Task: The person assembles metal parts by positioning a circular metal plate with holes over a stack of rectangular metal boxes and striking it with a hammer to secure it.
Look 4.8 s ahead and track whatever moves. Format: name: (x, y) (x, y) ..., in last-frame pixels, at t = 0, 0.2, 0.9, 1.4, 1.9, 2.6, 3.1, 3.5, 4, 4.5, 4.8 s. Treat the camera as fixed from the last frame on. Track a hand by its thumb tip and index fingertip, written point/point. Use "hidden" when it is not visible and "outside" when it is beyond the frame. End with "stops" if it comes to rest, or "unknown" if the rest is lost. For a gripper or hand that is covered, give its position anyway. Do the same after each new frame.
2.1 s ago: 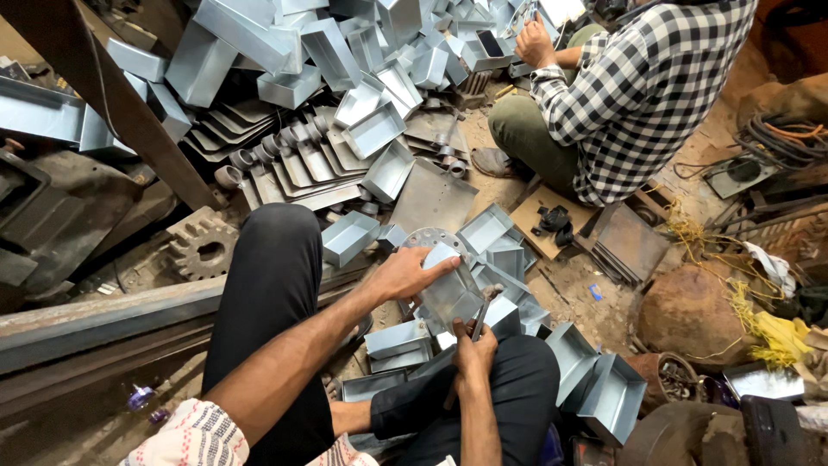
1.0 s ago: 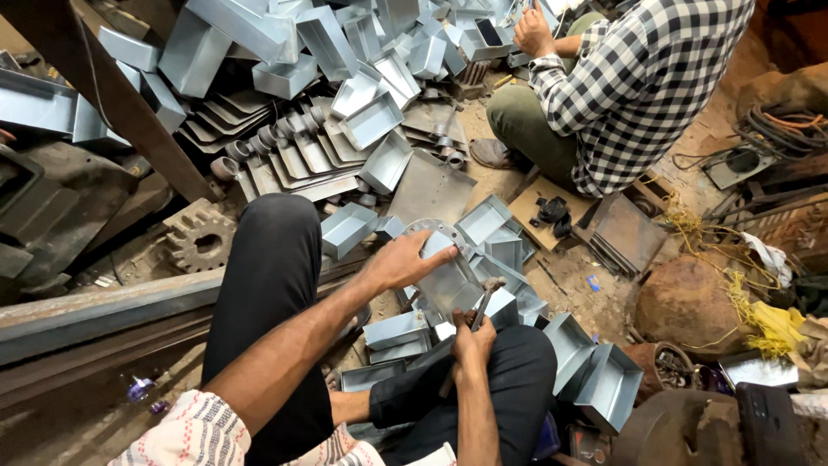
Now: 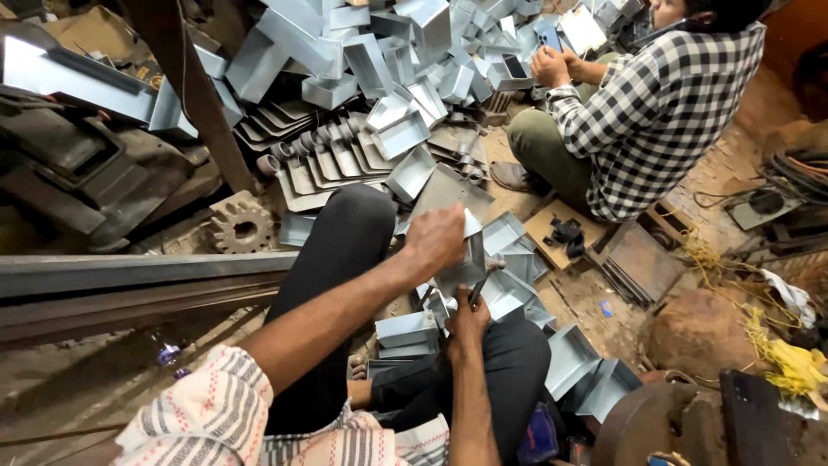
small hammer: (476, 293) (479, 291) (478, 272) (461, 272) (486, 304) (496, 286) (529, 275) (488, 284) (489, 294) stops
rectangular sheet-metal box: (462, 252) (457, 250) (440, 220) (436, 222) (450, 243) (438, 245) (434, 245) (429, 248) (432, 258) (439, 260) (441, 258)
left hand: (457, 242)/(451, 222) (453, 235)/(449, 211) (443, 187)/(442, 189) (437, 183)/(436, 186) (444, 223)/(439, 209) (450, 244)/(462, 234) (443, 263)/(449, 240) (438, 265)/(446, 240) (453, 276)/(447, 236) (457, 275)/(450, 248) (457, 273)/(442, 243)
right hand: (460, 285)/(457, 294) (458, 287)/(457, 295) (468, 280)/(464, 285) (450, 284)/(449, 289) (471, 283)/(478, 297) (490, 286)/(481, 284) (510, 283)/(504, 280) (479, 289)/(477, 294) (485, 292)/(471, 295) stops

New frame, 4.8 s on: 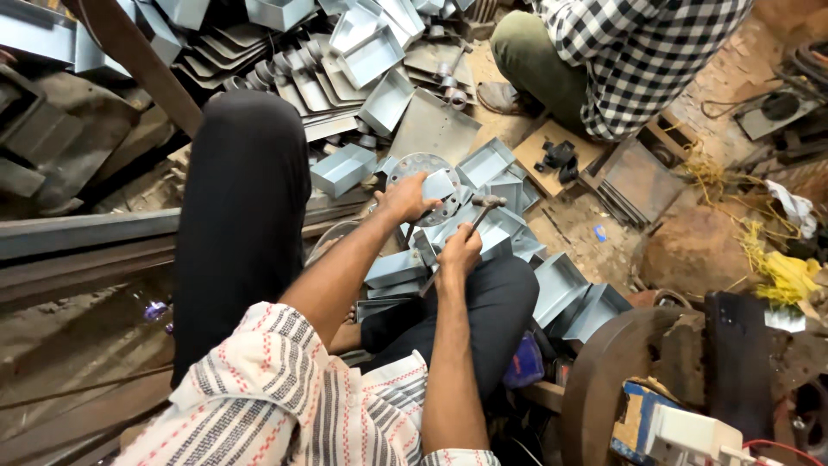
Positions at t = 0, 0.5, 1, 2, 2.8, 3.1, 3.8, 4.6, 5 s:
small hammer: (472, 229) (479, 230) (474, 228) (476, 237) (496, 197) (469, 217) (474, 225) (476, 244) (478, 230)
rectangular sheet-metal box: (424, 192) (423, 190) (420, 195) (422, 201) (417, 194) (416, 193) (427, 161) (431, 163) (420, 200)
left hand: (441, 206)/(425, 176) (441, 207)/(424, 175) (438, 211)/(423, 180) (436, 206)/(422, 176) (432, 212)/(414, 161) (431, 208)/(411, 158) (440, 178)/(412, 130) (442, 191)/(412, 134) (439, 191)/(420, 172)
right hand: (469, 223)/(455, 227) (477, 225)/(459, 231) (468, 231)/(460, 235) (470, 236)/(454, 242) (479, 202)/(474, 207) (461, 216)/(456, 223) (466, 231)/(459, 242) (468, 247)/(454, 250) (469, 237)/(476, 222)

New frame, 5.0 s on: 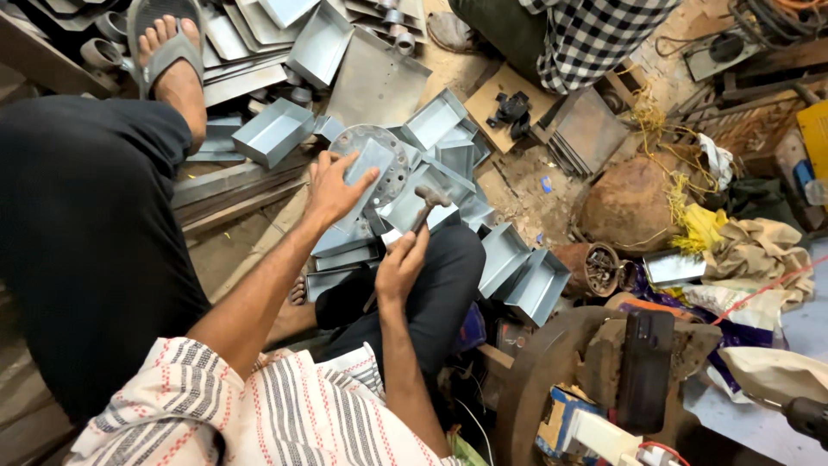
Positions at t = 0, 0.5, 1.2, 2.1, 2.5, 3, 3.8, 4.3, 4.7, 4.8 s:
small hammer: (419, 223) (416, 168) (391, 154) (397, 178) (392, 189) (384, 195) stops
left hand: (377, 177)/(355, 152) (374, 197)/(349, 148) (374, 198)/(353, 160) (376, 200)/(350, 164) (378, 178)/(351, 137) (116, 75)/(123, 90) (149, 119)/(170, 132) (176, 144)/(186, 147) (170, 140)/(172, 135) (165, 137)/(168, 134)
right hand: (410, 231)/(417, 213) (404, 191)/(418, 154) (393, 174)/(398, 129) (391, 197)/(398, 160) (380, 204)/(389, 170) (373, 209)/(383, 175) (375, 215)/(388, 182) (369, 216)/(378, 183) (376, 217)/(389, 184) (376, 217)/(388, 183)

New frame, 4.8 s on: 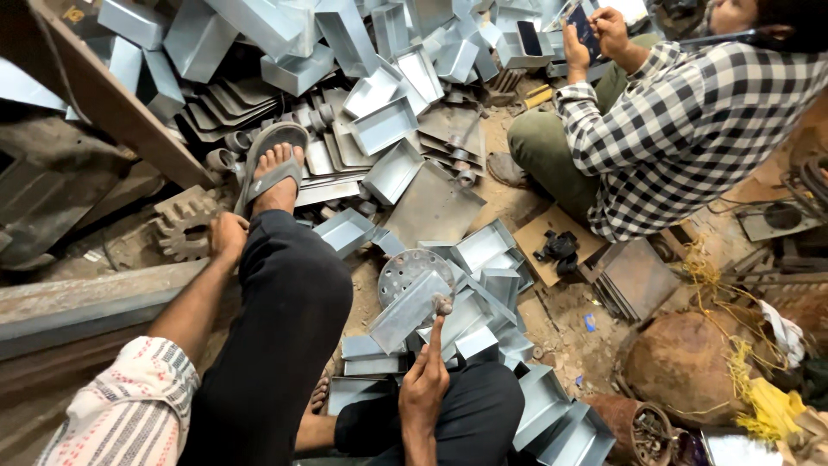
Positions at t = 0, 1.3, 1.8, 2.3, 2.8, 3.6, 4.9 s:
small hammer: (436, 331) (435, 318) (443, 325) (472, 319) (457, 289) (458, 301) (485, 313)
rectangular sheet-metal box: (409, 309) (409, 309) (409, 309) (422, 286) stops
left hand: (249, 226)/(252, 224) (245, 217)/(243, 212) (398, 216)/(387, 162) (426, 311)/(416, 271) stops
right hand: (426, 346)/(443, 315) (425, 334)/(442, 303) (431, 337)/(446, 308) (458, 330)/(482, 302) (450, 307)/(465, 267) (449, 318)/(471, 287) (466, 327)/(494, 300)

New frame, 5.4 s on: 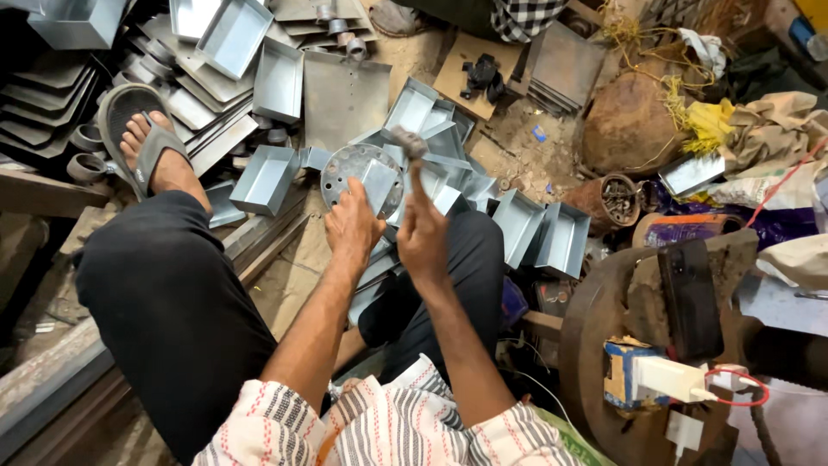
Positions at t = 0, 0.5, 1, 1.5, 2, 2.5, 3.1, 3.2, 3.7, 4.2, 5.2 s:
small hammer: (415, 177) (436, 243) (442, 247) (437, 248) (423, 254) (432, 265) (432, 203) (425, 200) (425, 162) (412, 205) (390, 176)
rectangular sheet-metal box: (373, 194) (379, 200) (376, 179) (371, 167) (372, 168) (364, 191) (363, 225) (363, 227) (366, 216) (361, 208) (359, 218)
left hand: (383, 218)/(354, 191) (395, 203)/(363, 169) (406, 205)/(347, 169) (389, 187)/(346, 144) (391, 193)/(345, 142) (360, 165)/(353, 160) (334, 204)/(372, 210) (336, 204)/(373, 208) (354, 205)/(371, 209) (366, 212)/(350, 193) (458, 287)/(447, 284)
right hand: (408, 196)/(417, 158) (434, 243)/(444, 216) (432, 260)/(451, 227) (428, 265)/(435, 232) (417, 272)/(430, 236) (427, 276)/(441, 249) (440, 217)/(442, 200) (426, 204)/(430, 193) (420, 181)/(421, 182) (401, 217)/(403, 214) (390, 196)/(398, 192)

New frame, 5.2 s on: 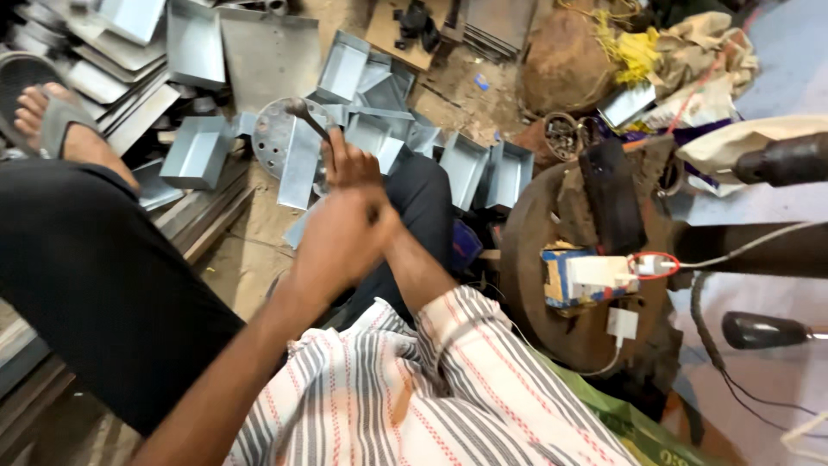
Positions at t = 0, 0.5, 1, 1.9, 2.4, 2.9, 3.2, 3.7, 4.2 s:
small hammer: (320, 131) (356, 99) (444, 51) (351, 170) (283, 285) (261, 329) (275, 258) (357, 204) (341, 198)
left hand: (388, 214)/(380, 216) (443, 303)/(414, 307) (478, 408)/(466, 398) (283, 159)/(288, 153) (234, 97)/(223, 75) (194, 39)/(199, 40) (217, 122)/(225, 120) (286, 195)/(282, 182) (317, 208)/(303, 198)
right hand: (322, 150)/(330, 147) (360, 113)/(368, 108) (440, 61)/(442, 72) (339, 177)/(342, 184) (235, 365)/(268, 322) outside/(232, 408) (281, 318)/(289, 305) (369, 189)/(354, 207) (354, 182)/(336, 204)

